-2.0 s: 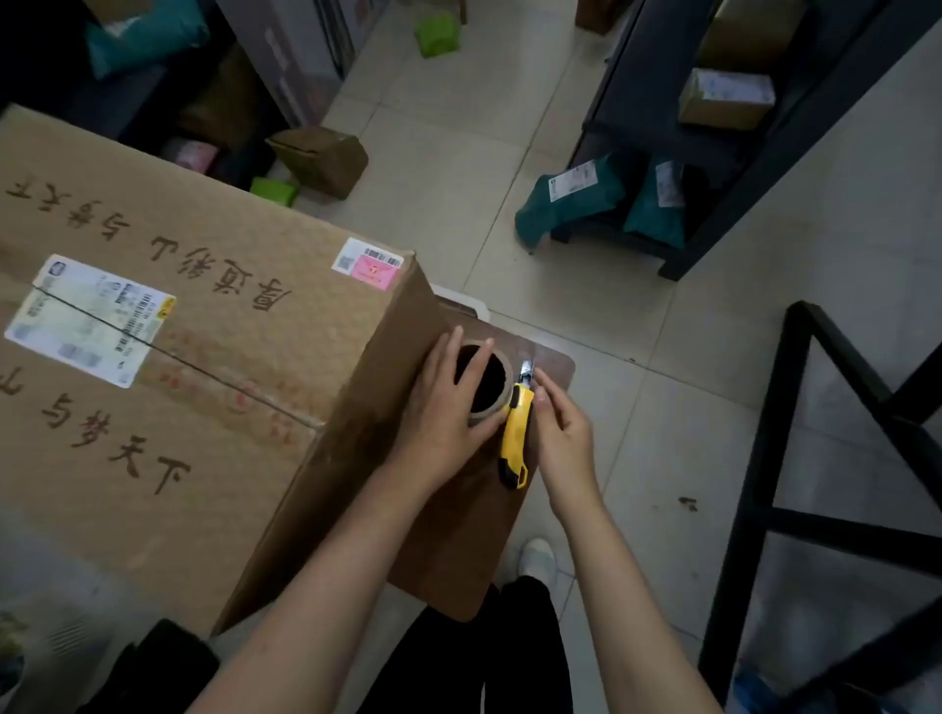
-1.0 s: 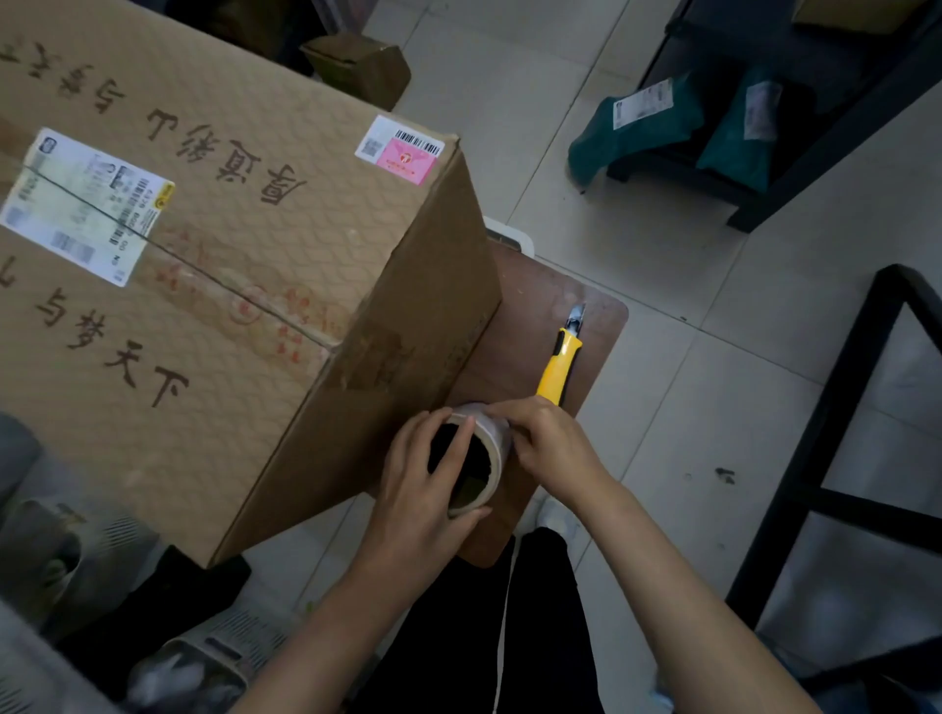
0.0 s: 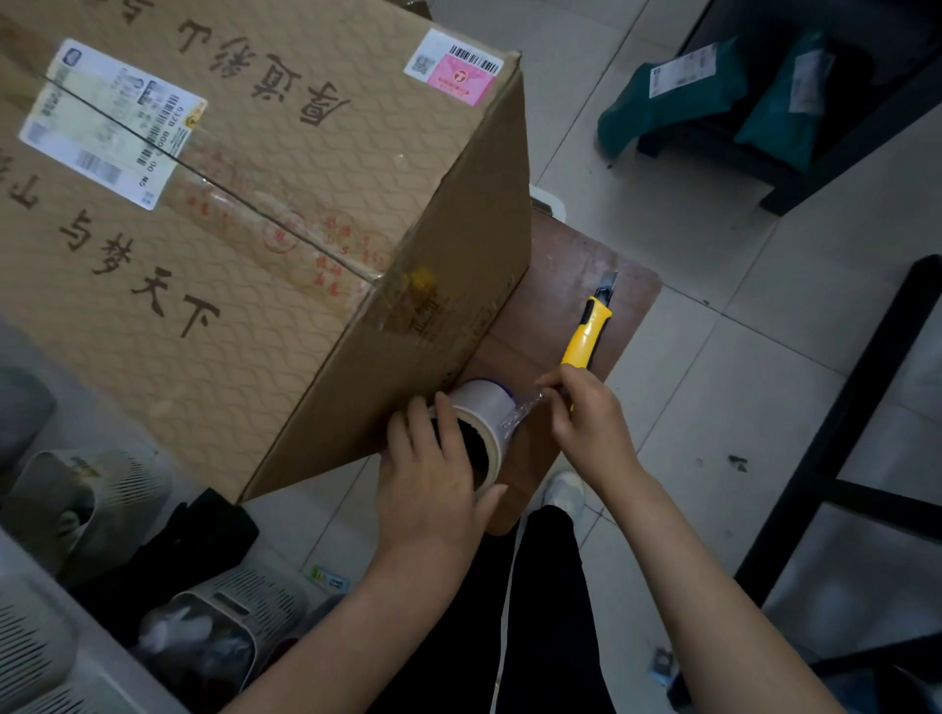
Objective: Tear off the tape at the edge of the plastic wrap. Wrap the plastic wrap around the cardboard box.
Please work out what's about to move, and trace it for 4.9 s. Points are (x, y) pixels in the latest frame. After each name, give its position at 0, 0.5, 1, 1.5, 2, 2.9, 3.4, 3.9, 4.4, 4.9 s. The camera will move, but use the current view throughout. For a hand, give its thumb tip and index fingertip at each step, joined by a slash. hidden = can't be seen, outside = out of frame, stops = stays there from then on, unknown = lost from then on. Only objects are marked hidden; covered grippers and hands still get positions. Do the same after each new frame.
roll of clear plastic wrap: (474, 430) (464, 440) (467, 457) (464, 467) (434, 473) (445, 466) (432, 484) (402, 488) stops
left hand: (508, 468)/(437, 378) (478, 500)/(440, 397) (470, 511)/(414, 400) (471, 515)/(454, 382) (460, 509)/(388, 433) (421, 495)/(445, 418) (454, 536)/(398, 440) (417, 538)/(345, 467) (416, 536)/(354, 490) (419, 537)/(352, 478)
right hand: (551, 390)/(539, 390) (561, 380)/(549, 381) (554, 359)/(542, 360) (558, 360)/(549, 356) (561, 330)/(552, 323) (556, 308)/(553, 304) (563, 299)/(560, 288) (551, 288)/(540, 295) (523, 270)/(499, 295) (472, 327)/(494, 297)

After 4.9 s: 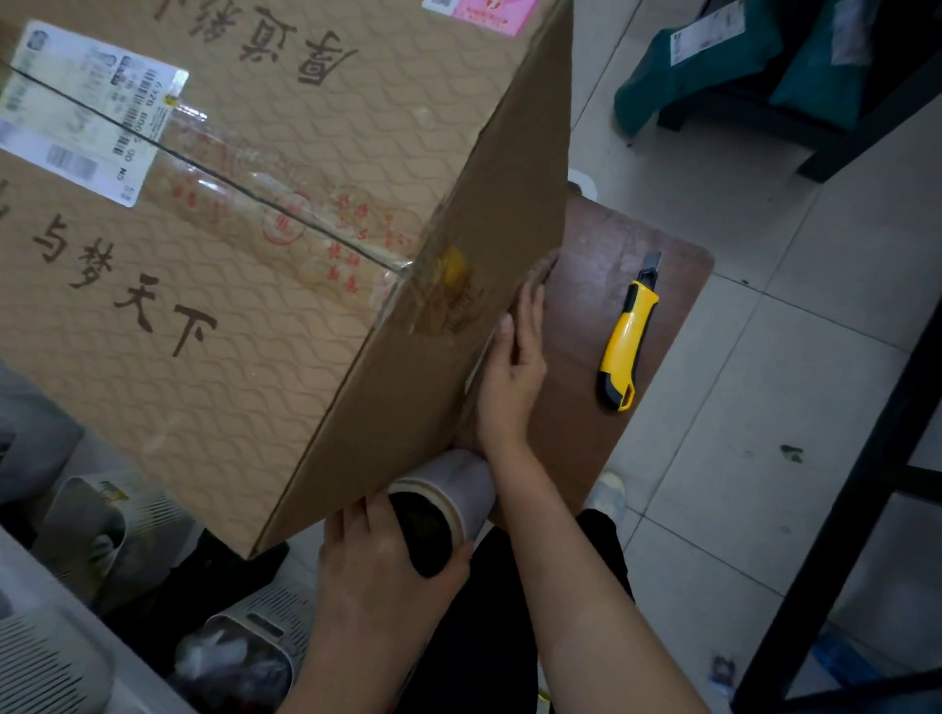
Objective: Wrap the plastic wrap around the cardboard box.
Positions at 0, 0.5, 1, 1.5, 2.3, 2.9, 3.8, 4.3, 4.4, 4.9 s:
roll of clear plastic wrap: (439, 506) (434, 517) (423, 515) (416, 519) (410, 540) (392, 501) (280, 530) (190, 502) (174, 497) (83, 458)
left hand: (464, 567)/(383, 501) (479, 599)/(381, 517) (435, 617)/(369, 534) (439, 584)/(338, 497) (433, 595)/(384, 499) (352, 585)/(386, 553) (229, 509)/(269, 445) (112, 481)/(181, 425) (108, 469)/(161, 424) (8, 425)/(77, 382)
right hand: (506, 323)/(527, 288) (497, 324)/(537, 299) (542, 322)/(561, 304) (492, 359)/(529, 320) (492, 528)/(479, 519) (451, 529)/(444, 504) (305, 573)/(365, 565) (204, 538)/(268, 550) (174, 540)/(246, 549) (103, 491)/(149, 523)

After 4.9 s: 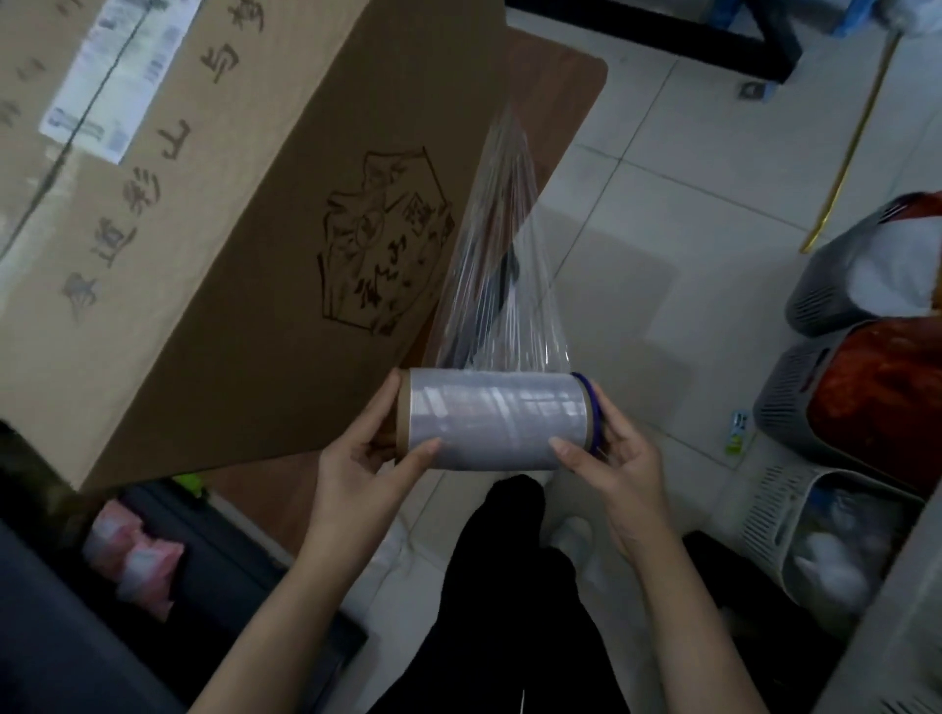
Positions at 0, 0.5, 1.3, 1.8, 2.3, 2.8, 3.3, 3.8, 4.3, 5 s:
roll of clear plastic wrap: (499, 420) (385, 513) (294, 565) (210, 519) (171, 511) (116, 447) (48, 403) (50, 289) (26, 235) (118, 118)
left hand: (441, 447)/(402, 373) (315, 532)/(300, 455) (230, 576)/(229, 499) (162, 506)/(183, 438) (115, 496)/(149, 441) (70, 419)/(121, 376) outside/(23, 356) (12, 256)/(41, 236) outside/(41, 188) (89, 69)/(121, 82)
right hand: (550, 449)/(585, 382) (427, 543)/(471, 489) (334, 581)/(374, 544) (234, 549)/(286, 518) (201, 543)/(258, 525) (147, 484)/(190, 486) (97, 431)/(123, 446) (74, 330)/(104, 345) (35, 276)/(79, 291) (129, 161)/(158, 184)

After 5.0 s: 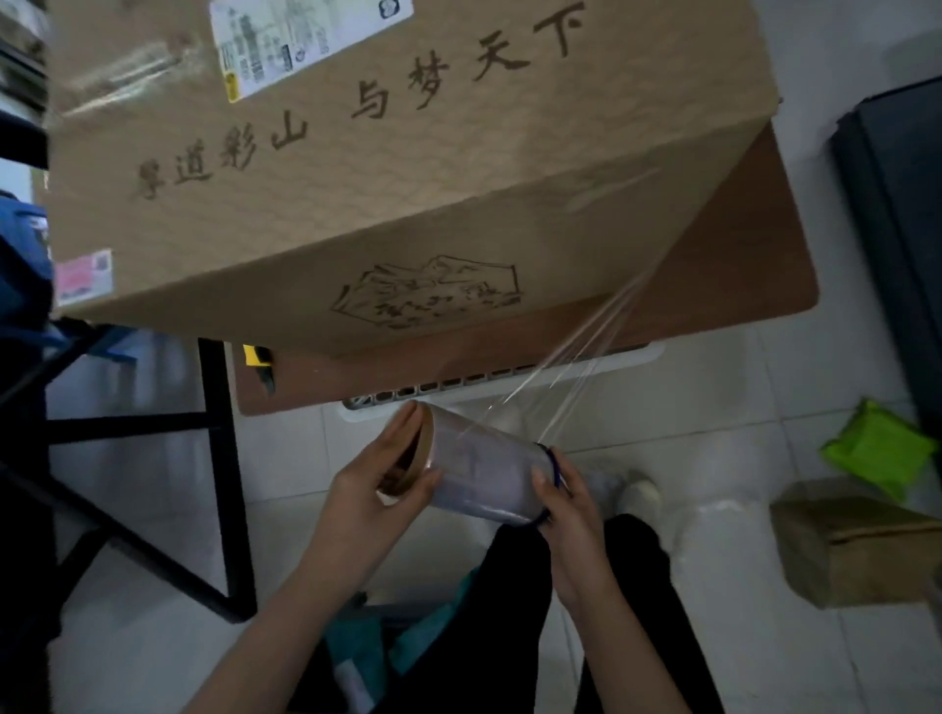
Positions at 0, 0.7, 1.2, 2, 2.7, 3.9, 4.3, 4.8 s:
roll of clear plastic wrap: (481, 470) (360, 449) (287, 436) (158, 390) (112, 288) (157, 104) (147, 47) outside
left hand: (437, 473)/(421, 404) (308, 451)/(328, 388) (226, 427)/(250, 365) (114, 360)/(140, 315) (73, 247)/(103, 218) (144, 55)/(165, 49) outside outside
right hand: (530, 472)/(536, 448) (418, 484)/(439, 465) (334, 468)/(363, 447) (189, 429)/(234, 419) (142, 333)/(175, 330) (165, 163)/(199, 176) (157, 111)/(182, 121) (217, 63)/(239, 68)

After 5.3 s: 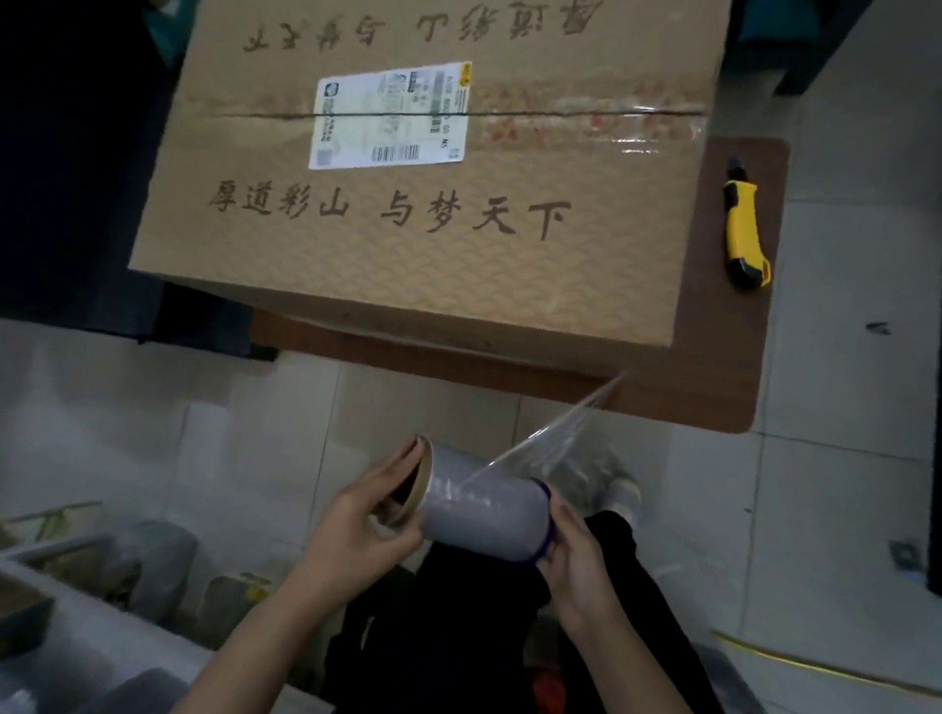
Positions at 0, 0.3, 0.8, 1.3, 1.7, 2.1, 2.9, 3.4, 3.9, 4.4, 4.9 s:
roll of clear plastic wrap: (480, 504) (444, 462) (376, 432) (290, 438) (200, 376) (138, 314) (205, 203) (246, 151) (246, 78) (321, 12) outside
left hand: (424, 520)/(421, 439) (390, 460)/(403, 388) (338, 399)/(364, 354) (248, 416)/(273, 367) (147, 355)/(192, 313) (92, 285)/(134, 249) (185, 160)/(233, 155) (236, 101)/(272, 115) (248, 32)/(273, 50) outside/(361, 0) outside
right hand: (548, 498)/(534, 483) (513, 479)/(502, 461) (429, 478)/(437, 459) (351, 477)/(358, 460) (249, 420)/(264, 404) (174, 361)/(215, 349) (217, 256)/(242, 263) (243, 205)/(264, 221) (245, 136)/(251, 148) (301, 60)/(309, 78) (347, 6)/(351, 26)

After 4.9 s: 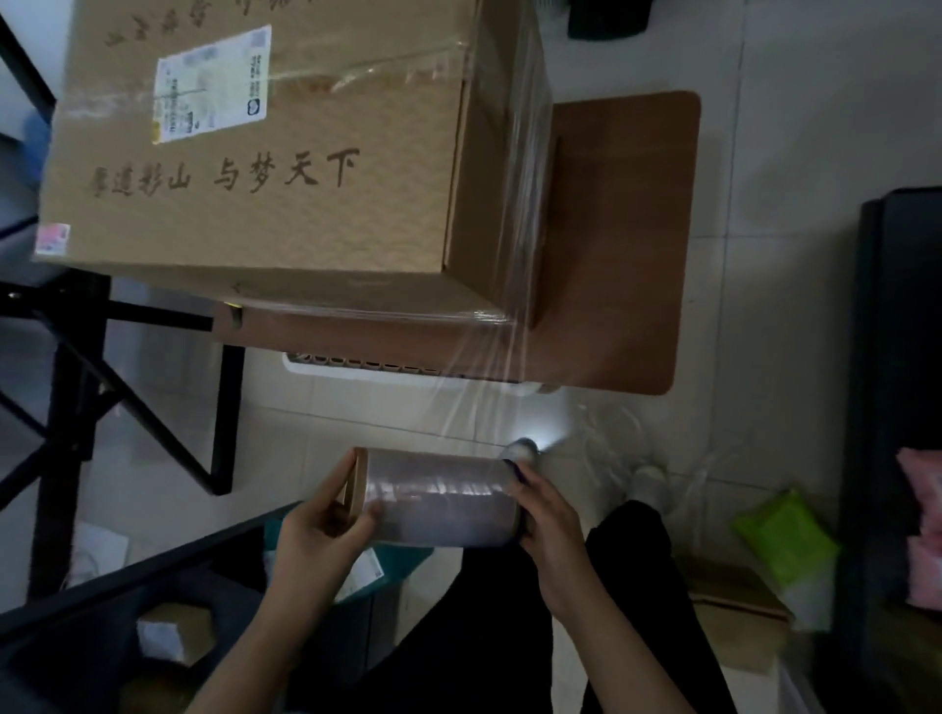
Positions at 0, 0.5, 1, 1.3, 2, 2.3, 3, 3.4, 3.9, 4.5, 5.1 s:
roll of clear plastic wrap: (437, 499) (336, 469) (276, 478) (240, 420) (165, 384) (140, 319) (119, 240) (108, 192) (129, 112) (174, 3) outside
left hand: (380, 501)/(361, 447) (281, 449)/(287, 398) (223, 453)/(238, 405) (195, 390)/(210, 352) (128, 344)/(150, 317) (104, 272)/(116, 251) (88, 198)/(117, 184) (70, 152)/(105, 141) (99, 66)/(136, 67) outside outside
right hand: (503, 482)/(506, 462) (398, 484)/(413, 464) (342, 499)/(360, 481) (295, 451)/(314, 438) (215, 421)/(225, 415) (183, 360)/(202, 358) (148, 288)/(169, 292) (131, 241)/(165, 249) (144, 168)/(165, 180) (180, 68)/(204, 83) (244, 18)/(254, 28)

